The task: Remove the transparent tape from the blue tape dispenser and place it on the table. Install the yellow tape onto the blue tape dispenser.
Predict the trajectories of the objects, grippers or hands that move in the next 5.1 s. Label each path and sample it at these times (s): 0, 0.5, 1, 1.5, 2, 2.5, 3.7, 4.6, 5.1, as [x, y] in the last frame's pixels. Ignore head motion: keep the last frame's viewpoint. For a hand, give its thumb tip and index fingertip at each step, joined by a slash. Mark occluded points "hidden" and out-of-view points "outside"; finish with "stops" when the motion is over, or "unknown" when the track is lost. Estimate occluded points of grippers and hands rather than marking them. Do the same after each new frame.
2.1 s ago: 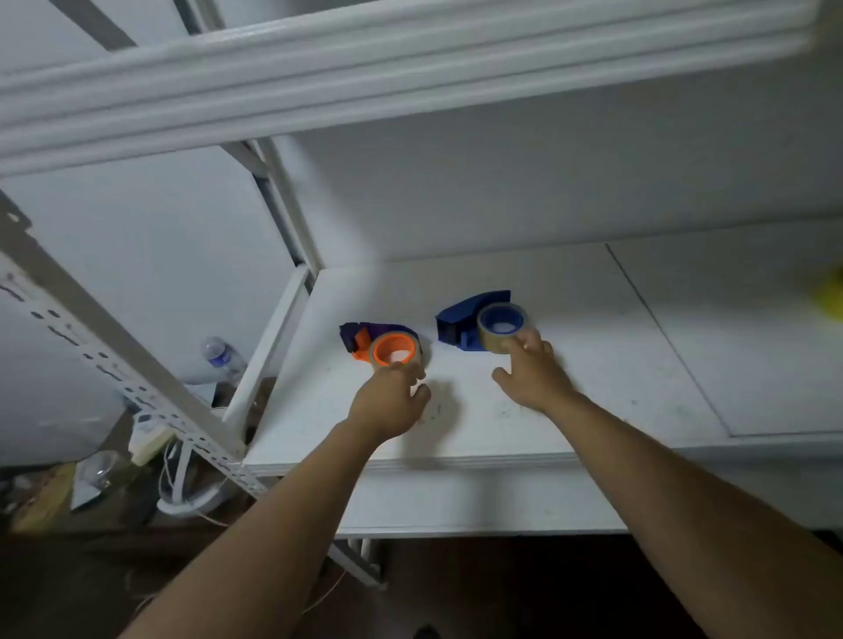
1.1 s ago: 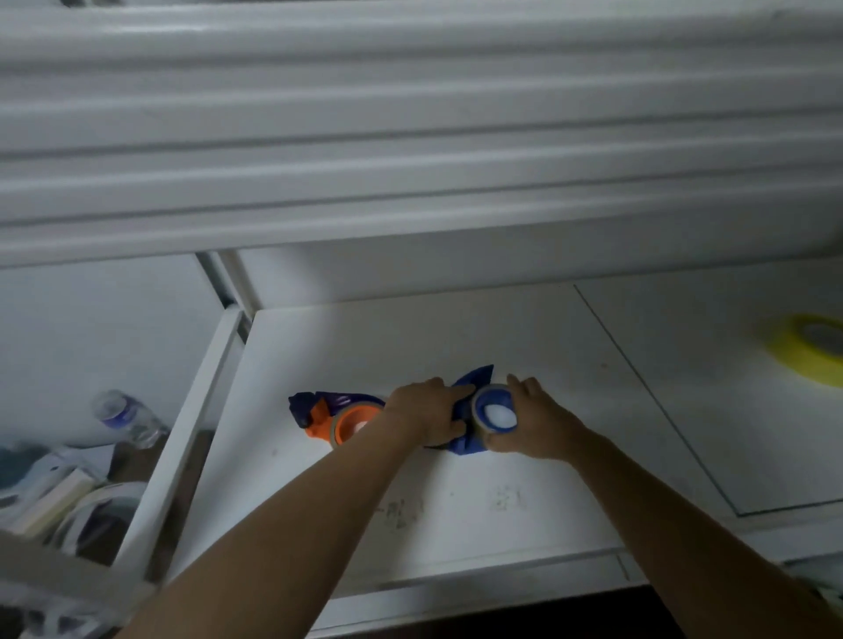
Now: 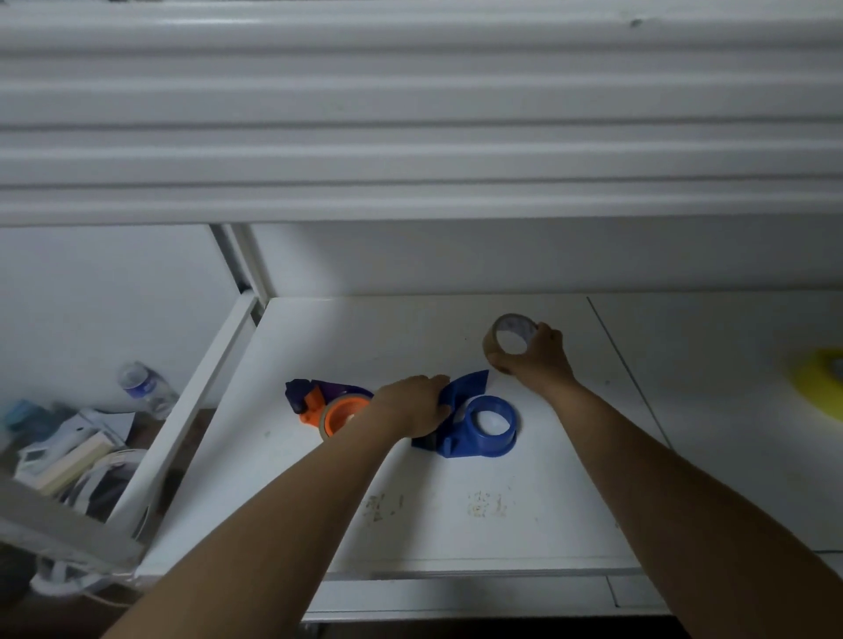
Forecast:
blue tape dispenser: [466, 422] [467, 422] [470, 421] [471, 423] [508, 461] [729, 569] outside outside outside
brownish transparent tape roll: [511, 340] [501, 360] [485, 342] stops
left hand: [449, 402]/[445, 384] [448, 404]/[449, 383] [448, 405]/[449, 382] [459, 411]/[445, 382] [493, 443]/[491, 419] [723, 559]/[694, 528] outside outside outside
right hand: [485, 348]/[533, 328] [498, 376]/[521, 355] [497, 374]/[491, 370] [508, 414]/[515, 420] [536, 414]/[543, 392] [772, 546]/[791, 566] outside outside outside

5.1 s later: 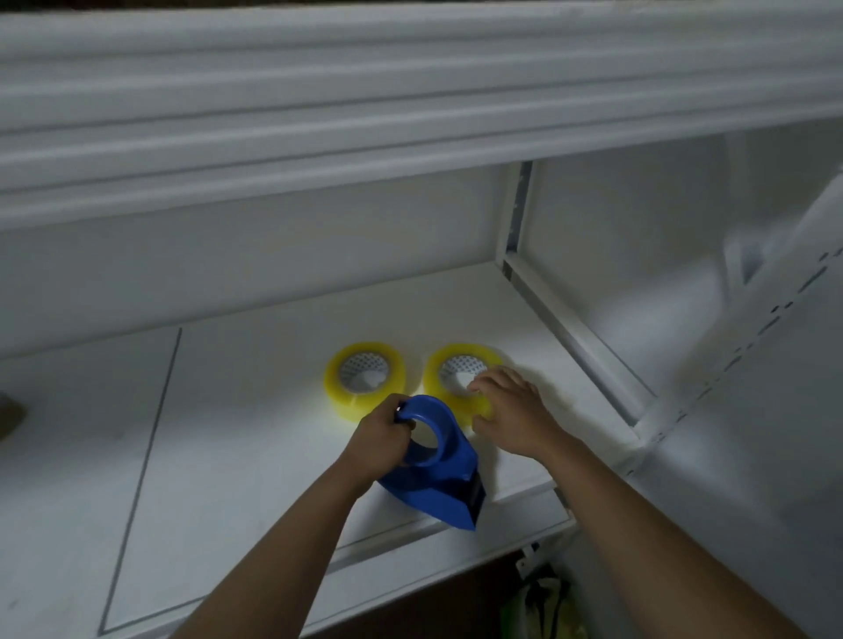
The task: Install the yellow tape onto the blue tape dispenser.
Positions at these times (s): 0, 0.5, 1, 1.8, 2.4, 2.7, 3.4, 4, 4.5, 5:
blue tape dispenser: [436, 458] [460, 442] [439, 437] [187, 570] outside outside outside outside outside outside
yellow tape roll: [464, 379] [460, 378] [465, 362] [286, 427] [112, 490] [58, 503] outside outside outside outside
left hand: [401, 426]/[421, 410] [428, 417]/[436, 400] [403, 424]/[406, 399] [120, 568]/[125, 537] outside outside outside outside outside outside
right hand: [474, 418]/[469, 387] [496, 416]/[478, 390] [480, 410]/[482, 381] [287, 495]/[291, 457] [95, 563]/[110, 513] [40, 570]/[51, 522] outside outside outside outside

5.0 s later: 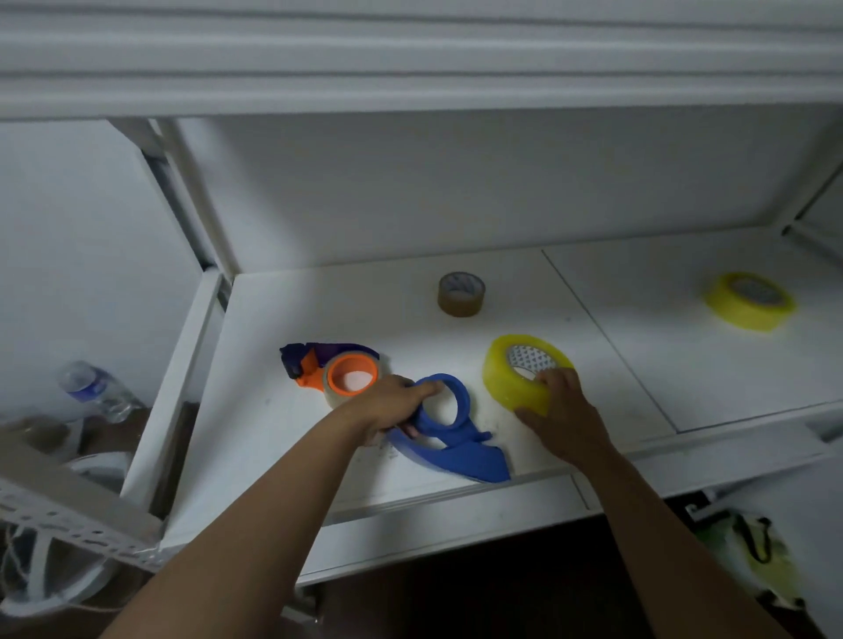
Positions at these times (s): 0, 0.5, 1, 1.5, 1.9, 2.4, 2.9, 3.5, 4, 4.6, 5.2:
blue tape dispenser: [448, 432] [453, 419] [452, 400] [466, 398] [464, 380] [458, 378] [461, 379] [454, 380] [444, 376] stops
yellow tape roll: [528, 373] [517, 375] [519, 371] [537, 358] [523, 359] [508, 371] [507, 372] [499, 371] [493, 361] [489, 368] [491, 371]
left hand: [441, 382]/[425, 410] [442, 385]/[436, 381] [506, 451]/[465, 438] [463, 439]/[457, 437] [437, 393]/[457, 368] [471, 383]/[461, 353] [446, 373]/[452, 380] [450, 378]/[447, 386] [445, 397]/[448, 398] [444, 402]/[436, 402] [429, 385]/[425, 370]
right hand: [518, 410]/[540, 382] [515, 418]/[525, 392] [497, 399]/[505, 377] [522, 388]/[530, 370] [535, 403]/[528, 378] [528, 410]/[519, 383] [528, 407]/[518, 382] [516, 408]/[508, 381] [506, 396]/[499, 368] [497, 404]/[495, 379] [496, 405]/[494, 378]

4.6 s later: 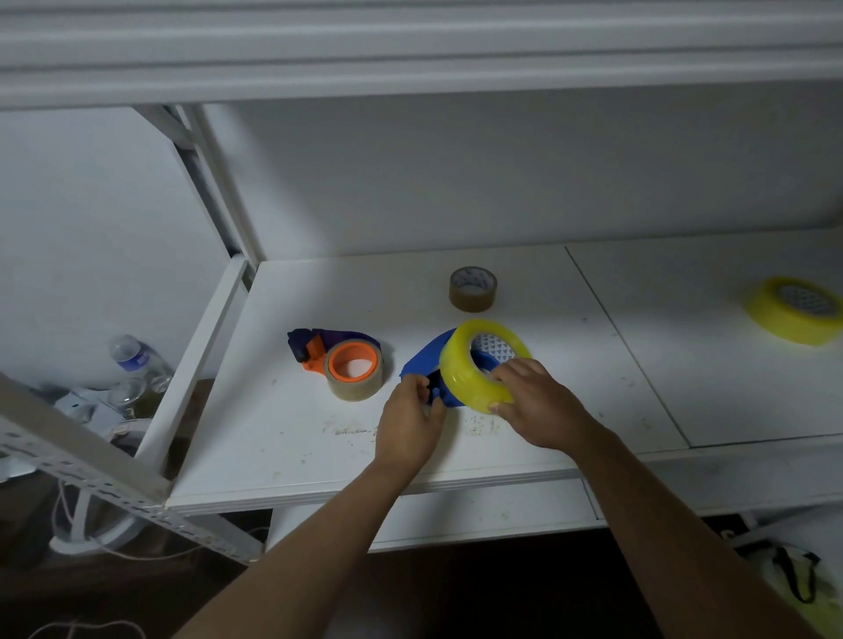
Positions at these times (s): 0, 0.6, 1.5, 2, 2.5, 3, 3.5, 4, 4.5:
left hand: [437, 394]/[429, 394] [424, 377]/[423, 362] [429, 368]/[420, 362] [427, 367]/[420, 367] [427, 365]/[424, 361] [427, 371]/[421, 362] [423, 371]/[416, 370] [424, 362]/[416, 358] [444, 351]/[427, 363]
right hand: [490, 401]/[491, 375] [488, 402]/[490, 375] [482, 390]/[490, 367] [486, 389]/[488, 371] [502, 394]/[491, 367] [484, 402]/[495, 386] [461, 393]/[468, 315] [472, 401]/[460, 326] [486, 393]/[489, 349]

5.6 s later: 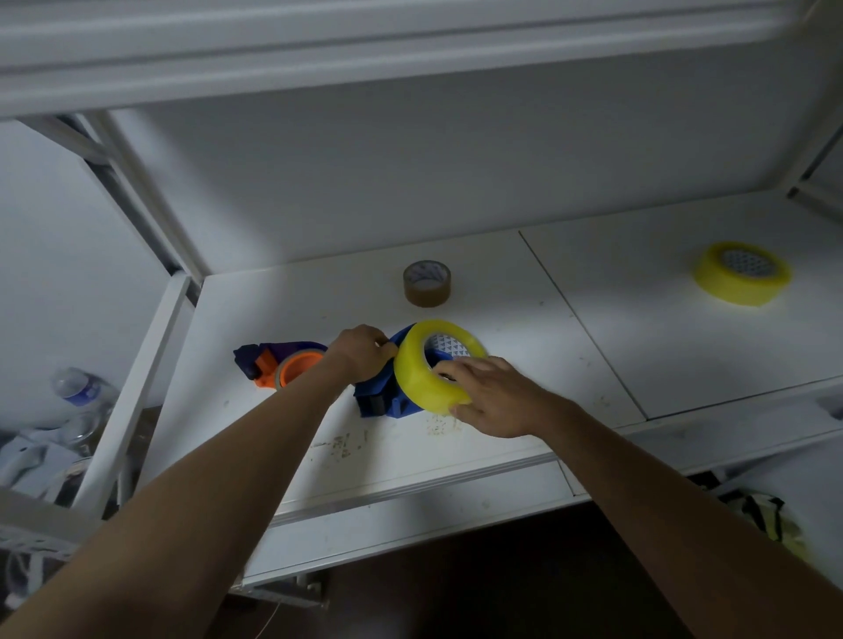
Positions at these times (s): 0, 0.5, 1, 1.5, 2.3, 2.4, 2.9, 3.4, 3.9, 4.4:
blue tape dispenser: [389, 378] [384, 381] [386, 383] [384, 380] [398, 374] [395, 376] [396, 362] [395, 365] [398, 363] [398, 358]
yellow tape roll: [440, 365] [437, 363] [436, 372] [436, 379] [450, 375] [449, 379] [457, 375] stops
left hand: [391, 343]/[387, 346] [388, 341]/[383, 348] [391, 347]/[388, 351] [381, 348]/[376, 356] [393, 341]/[383, 333] [395, 346]/[384, 335] [387, 348]/[372, 326] [443, 423]/[425, 418] [419, 411]/[416, 422] [410, 390]/[406, 401]
right hand: [450, 406]/[436, 366] [442, 399]/[430, 356] [444, 402]/[427, 362] [436, 417]/[417, 377] [457, 432]/[440, 390] [455, 432]/[439, 392] [441, 412]/[439, 374] [456, 418]/[448, 378] [440, 425]/[462, 394] [443, 415]/[461, 396]

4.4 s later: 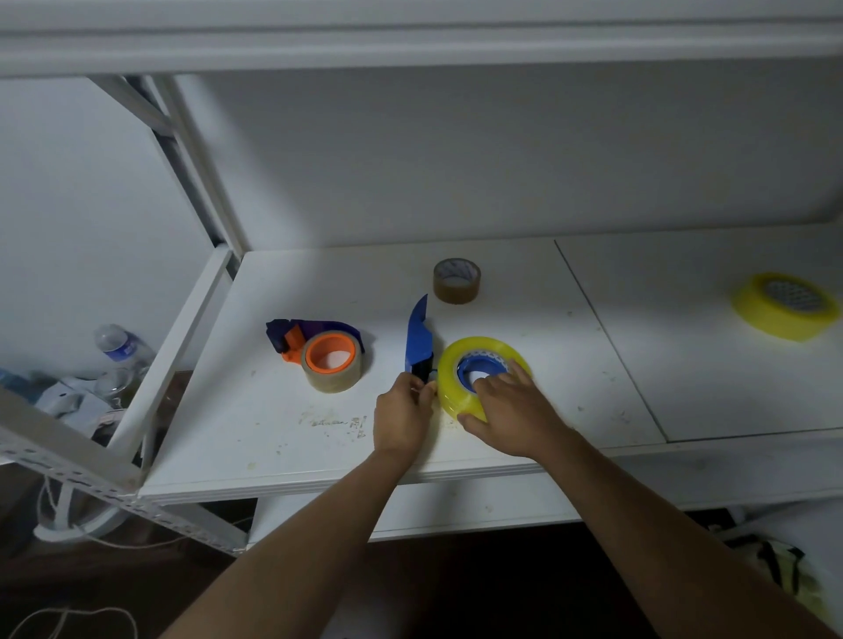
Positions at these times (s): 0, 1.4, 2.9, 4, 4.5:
left hand: [430, 381]/[425, 392] [432, 386]/[429, 375] [426, 382]/[425, 380] [428, 372]/[429, 371] [420, 381]/[426, 369]
right hand: [461, 409]/[480, 394] [454, 416]/[471, 393] [477, 421]/[483, 393] [475, 420]/[479, 386] [480, 413]/[482, 386]

